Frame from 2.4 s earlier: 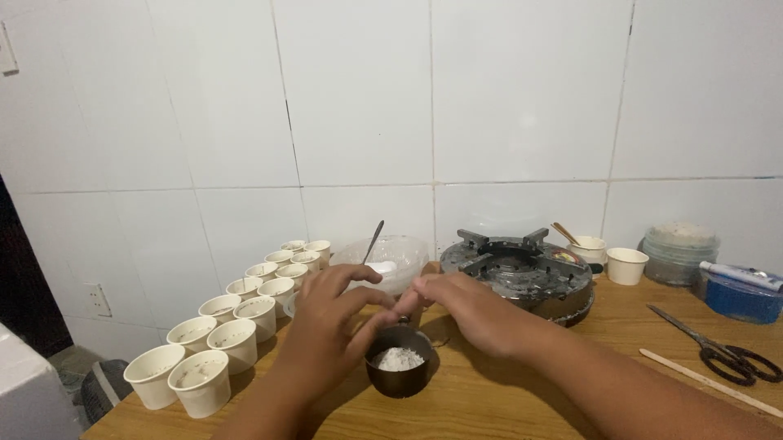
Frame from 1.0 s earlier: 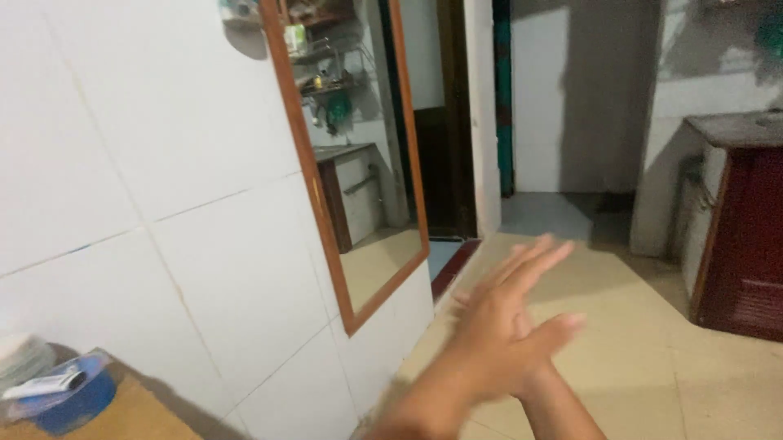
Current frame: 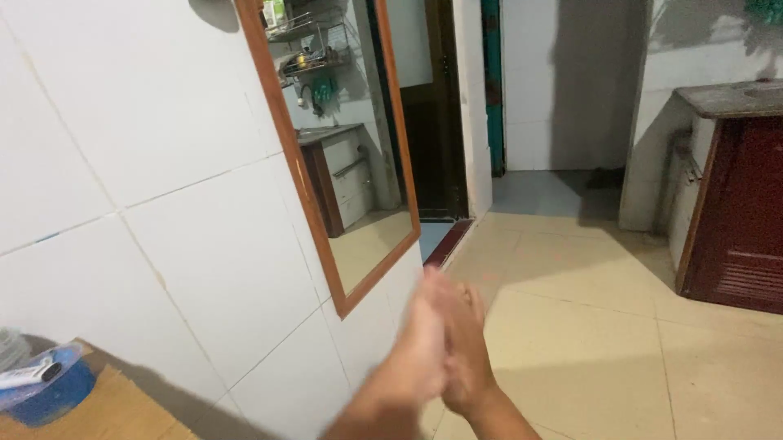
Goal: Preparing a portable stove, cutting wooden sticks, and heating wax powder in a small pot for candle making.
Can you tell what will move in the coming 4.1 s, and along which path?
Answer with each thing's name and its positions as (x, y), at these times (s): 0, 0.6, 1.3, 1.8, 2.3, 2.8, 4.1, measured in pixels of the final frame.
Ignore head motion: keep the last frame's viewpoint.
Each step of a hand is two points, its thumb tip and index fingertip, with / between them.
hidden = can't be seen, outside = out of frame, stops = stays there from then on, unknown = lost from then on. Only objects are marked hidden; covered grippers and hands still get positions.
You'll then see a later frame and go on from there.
left hand: (434, 268)/(455, 290) (424, 265)/(454, 274) (433, 291)/(452, 250) (449, 293)/(432, 289) outside/(516, 349) outside/(520, 375) (449, 347)/(447, 313)
right hand: (448, 334)/(470, 299) (431, 338)/(440, 266) (513, 340)/(480, 274) (610, 376)/(537, 262) (554, 329)/(442, 286) (562, 312)/(427, 299) (417, 415)/(431, 346)

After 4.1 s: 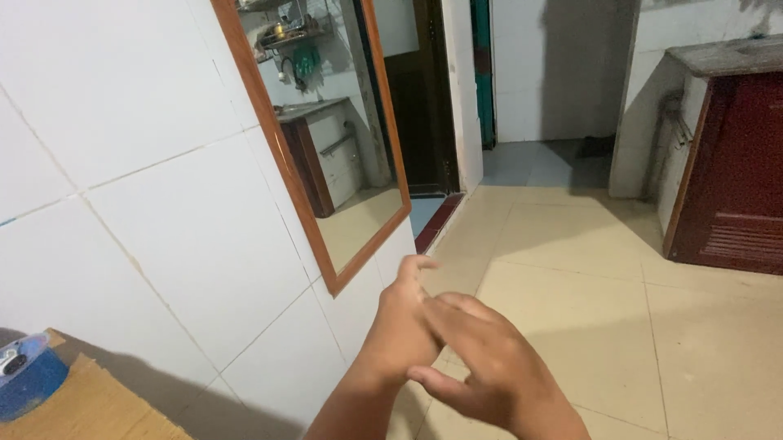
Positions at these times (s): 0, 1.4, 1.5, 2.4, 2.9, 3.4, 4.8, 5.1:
left hand: (441, 307)/(439, 275) (427, 249)/(479, 243) (469, 302)/(443, 260) (396, 312)/(404, 310) (394, 338)/(393, 322) (411, 357)/(384, 353) (422, 315)/(426, 326) (439, 337)/(451, 350)
right hand: (410, 373)/(422, 306) (498, 263)/(434, 262) (496, 258)/(413, 248) (536, 281)/(403, 279) (459, 328)/(381, 339) (414, 434)/(414, 328) (410, 328)/(384, 261) (430, 360)/(400, 289)

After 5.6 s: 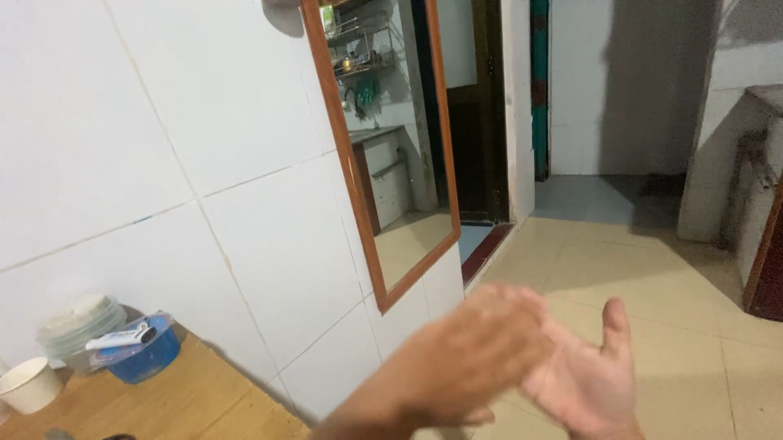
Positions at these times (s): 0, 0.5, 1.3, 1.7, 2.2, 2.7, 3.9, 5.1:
left hand: (503, 401)/(546, 341) (591, 402)/(610, 369) (138, 345)/(153, 236) unknown
right hand: (625, 294)/(504, 287) (608, 319)/(582, 332) (292, 339)/(276, 276) outside outside outside outside outside

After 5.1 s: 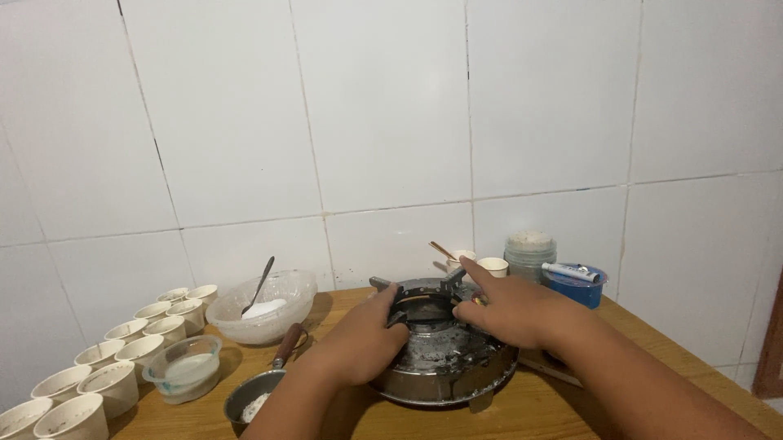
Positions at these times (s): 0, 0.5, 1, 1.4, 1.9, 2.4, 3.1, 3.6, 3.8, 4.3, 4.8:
round metal portable stove: (438, 346) (439, 345) (433, 340) (432, 341) (431, 304) (433, 303) (427, 330) (422, 338) (424, 339) (414, 347) (414, 347)
left hand: (403, 324)/(402, 286) (409, 313)/(395, 283) (375, 274)/(356, 295) (374, 274)/(356, 291) (384, 282)/(350, 257) (384, 287)/(346, 259) (388, 298)/(347, 289) (378, 300)/(344, 303) (381, 301)/(349, 306) (373, 278)/(343, 281) (378, 271)/(353, 278)
right hand: (456, 308)/(459, 258) (457, 286)/(468, 268) (490, 256)/(499, 304) (472, 267)/(491, 292) (479, 255)/(480, 253) (479, 253)/(486, 244) (511, 234)/(483, 272) (511, 230)/(487, 278) (501, 234)/(504, 253) (538, 412)/(482, 407) (523, 433)/(472, 424)

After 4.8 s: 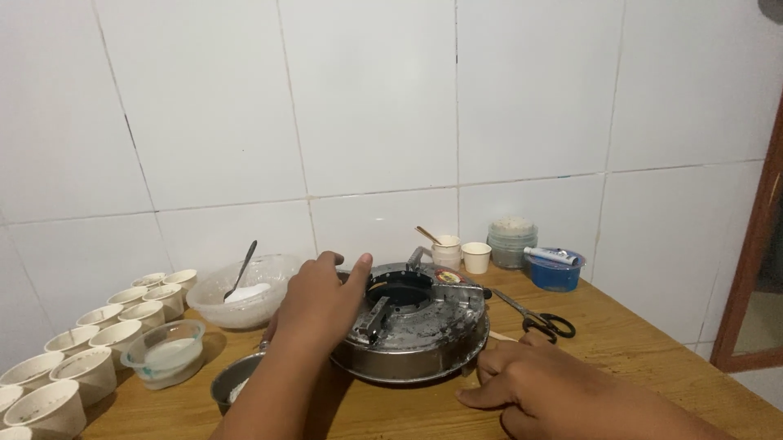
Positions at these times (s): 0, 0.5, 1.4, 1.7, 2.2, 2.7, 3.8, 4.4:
left hand: (365, 254)/(338, 262) (309, 265)/(313, 261) (231, 272)/(244, 281) (238, 276)/(249, 281) (350, 268)/(342, 266) (388, 288)/(377, 286) (398, 307)/(399, 292) (293, 247)/(327, 246)
right hand: (504, 407)/(456, 401) (435, 333)/(388, 335) (248, 353)/(251, 340) (291, 318)/(291, 306) (466, 259)/(465, 255) (459, 266)/(465, 260) (471, 239)/(460, 245) (556, 239)/(558, 245)

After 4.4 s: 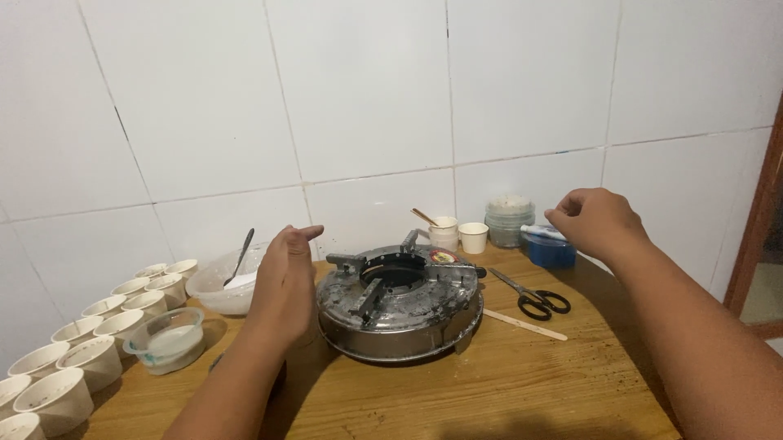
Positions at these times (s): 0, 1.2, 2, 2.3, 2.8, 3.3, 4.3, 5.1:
left hand: (287, 228)/(324, 228) (126, 209)/(180, 223) (270, 236)/(301, 240) (328, 255)/(340, 256) (365, 293)/(366, 262) (381, 317)/(376, 280) (217, 284)/(204, 297) (282, 328)/(264, 331)
right hand: (556, 214)/(558, 219) (466, 260)/(464, 250) (523, 306)/(536, 299) (528, 303)/(535, 289) (528, 298)/(534, 285) (537, 304)/(541, 301) (508, 294)/(514, 291) (502, 282)/(509, 288)

